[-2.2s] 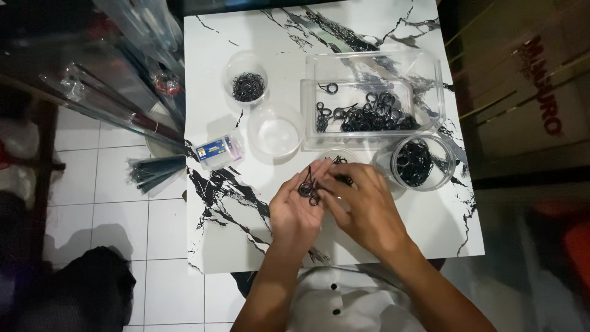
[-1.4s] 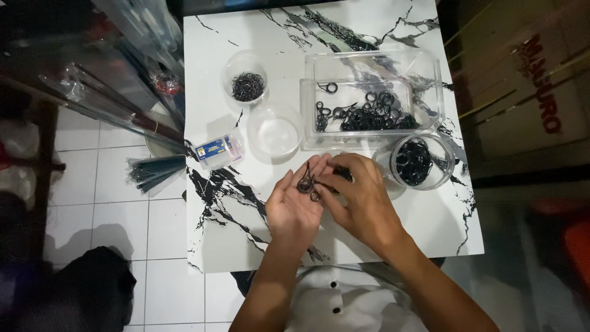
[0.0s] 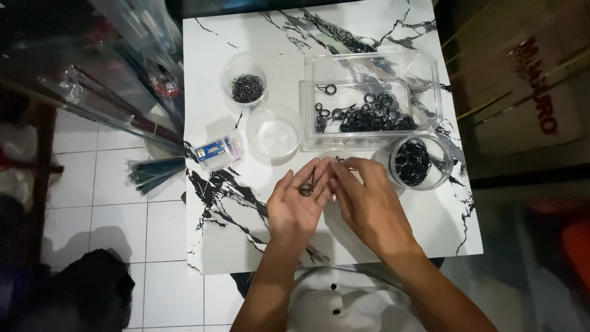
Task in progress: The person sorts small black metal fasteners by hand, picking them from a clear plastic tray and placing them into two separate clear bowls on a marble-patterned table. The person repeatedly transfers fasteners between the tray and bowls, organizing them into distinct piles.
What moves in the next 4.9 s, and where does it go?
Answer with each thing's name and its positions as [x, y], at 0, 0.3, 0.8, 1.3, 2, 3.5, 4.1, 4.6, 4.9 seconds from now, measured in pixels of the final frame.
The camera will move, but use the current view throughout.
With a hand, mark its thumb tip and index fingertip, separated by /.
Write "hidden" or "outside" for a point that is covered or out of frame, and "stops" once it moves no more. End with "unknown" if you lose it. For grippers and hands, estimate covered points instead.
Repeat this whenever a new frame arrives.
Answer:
small bunch of black ring fasteners: [307, 187] [312, 192] [315, 194] [315, 188] [337, 186] hidden hidden hidden hidden
left hand: [291, 170]/[316, 159] [292, 172]/[319, 162] [307, 178]/[324, 160] [308, 174]/[328, 158] [326, 170]/[351, 158] [286, 169]/[299, 152] [309, 121]/[318, 111] [307, 116]/[317, 105] [306, 115]/[319, 109]
right hand: [336, 181]/[334, 168] [330, 183]/[321, 176] [331, 190]/[324, 181] [323, 199]/[326, 194] [432, 169]/[434, 163] [343, 193]/[337, 178] [363, 100]/[357, 81] [326, 132]/[313, 99] [329, 135]/[309, 123]

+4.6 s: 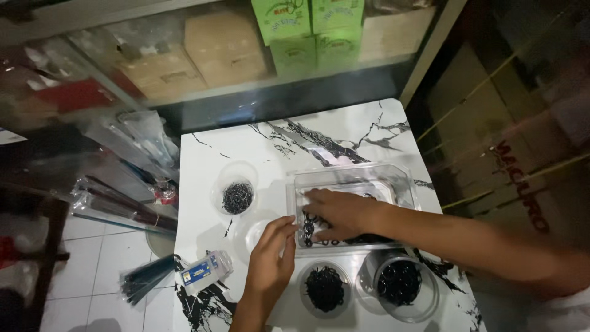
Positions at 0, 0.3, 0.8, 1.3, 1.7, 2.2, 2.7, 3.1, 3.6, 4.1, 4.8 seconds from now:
handful of black ring fasteners: hidden hidden hidden hidden hidden hidden [317, 222] [311, 223] [306, 249] [283, 264] [285, 265]
left hand: [291, 238]/[300, 225] [290, 237]/[302, 228] [289, 237]/[302, 228] [288, 234]/[301, 225] [289, 235]/[302, 226] [290, 235]/[300, 226] [290, 228]/[294, 214] [291, 216]/[309, 204] [292, 222]/[307, 213] [268, 238]/[285, 231] [270, 240]/[287, 231]
right hand: [315, 240]/[302, 204] [318, 244]/[298, 231] [323, 245]/[303, 241] [322, 243]/[309, 245] [326, 243]/[311, 247] [329, 237]/[322, 241] [323, 229]/[320, 226] [318, 229]/[313, 230] [321, 241]/[313, 230] [325, 241]/[310, 222] [319, 234]/[316, 233]

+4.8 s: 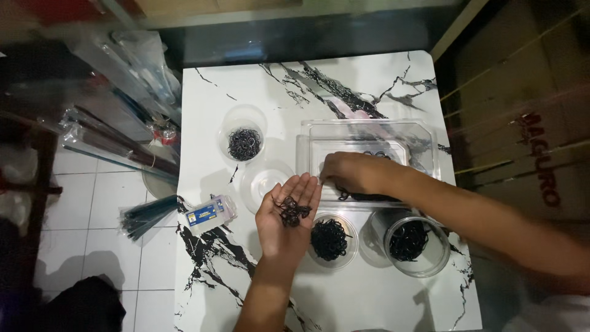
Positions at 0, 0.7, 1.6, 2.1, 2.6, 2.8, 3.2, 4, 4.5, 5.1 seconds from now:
handful of black ring fasteners: [292, 211] [317, 226] [288, 264] [293, 263] [316, 266] [334, 263] [349, 271] [341, 262] [344, 265] [352, 273]
left hand: [279, 186]/[296, 178] [304, 196]/[321, 191] [272, 240]/[296, 226] [280, 243]/[303, 228] [306, 241]/[330, 231] [324, 237]/[348, 231] [341, 240]/[374, 233] [337, 235]/[360, 230] [342, 238]/[365, 235] [349, 238]/[383, 238]
right hand: [327, 185]/[324, 184] [317, 228]/[313, 219] [323, 266]/[327, 247] [315, 281]/[312, 274] [383, 285]/[389, 285] [428, 261]/[431, 263] [381, 289]/[373, 270] [388, 291]/[382, 278] [434, 259]/[435, 248] [380, 287]/[367, 270]

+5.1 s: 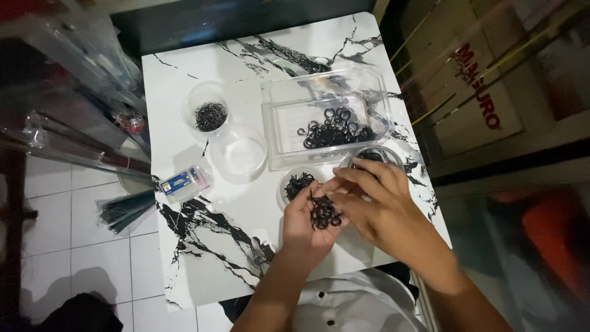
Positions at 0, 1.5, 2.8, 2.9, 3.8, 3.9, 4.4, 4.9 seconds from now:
handful of black ring fasteners: [324, 212] [319, 215] [272, 225] [272, 224] [274, 222] [274, 223] [303, 211] [322, 209]
left hand: [317, 181]/[347, 176] [311, 182]/[335, 175] [258, 198]/[280, 179] [258, 197]/[279, 180] [256, 196]/[279, 180] [258, 195]/[282, 179] [289, 182]/[316, 168] [306, 174]/[341, 164]
right hand: [345, 212]/[331, 198] [329, 208]/[320, 194] [283, 221]/[280, 218] [284, 219]/[282, 215] [286, 211]/[284, 200] [285, 217]/[283, 205] [369, 195]/[369, 186] [357, 199]/[360, 183]

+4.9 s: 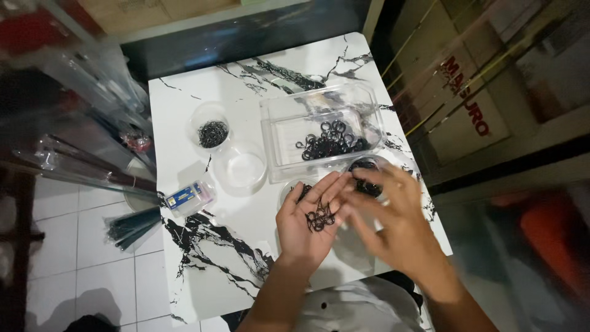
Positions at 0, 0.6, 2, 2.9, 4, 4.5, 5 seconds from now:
handful of black ring fasteners: [320, 217] [288, 217] [273, 223] [272, 226] hidden hidden hidden
left hand: [302, 183]/[336, 173] [269, 185]/[302, 171] [248, 200]/[280, 182] [249, 200]/[282, 182] [241, 201]/[276, 180] [253, 184]/[267, 169] [297, 134]/[301, 129]
right hand: [350, 205]/[352, 189] [310, 219]/[301, 207] [285, 219]/[281, 210] [276, 223]/[276, 214] [289, 211]/[290, 207] [322, 232]/[314, 224] [342, 120]/[333, 112]

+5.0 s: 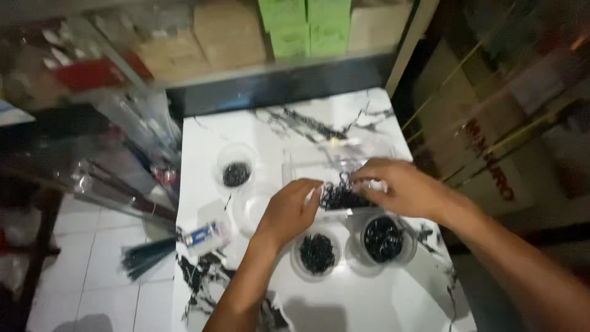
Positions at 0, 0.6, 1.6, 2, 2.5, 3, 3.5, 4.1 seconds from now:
large handful of black ring fasteners: hidden hidden hidden hidden [354, 188] [353, 176] [328, 187] [325, 186]
left hand: [318, 187]/[322, 182] [323, 188]/[323, 183] [321, 189]/[320, 180] [319, 192]/[318, 183] [320, 192]/[320, 182] [319, 182]/[326, 172] [317, 174]/[325, 179] [314, 172]/[319, 174]
right hand: [363, 180]/[355, 171] [351, 209]/[340, 194] [344, 208]/[341, 200] [344, 204]/[342, 203] [349, 196]/[348, 195] [348, 182]/[347, 179] [327, 195]/[322, 192] [330, 187]/[320, 181]

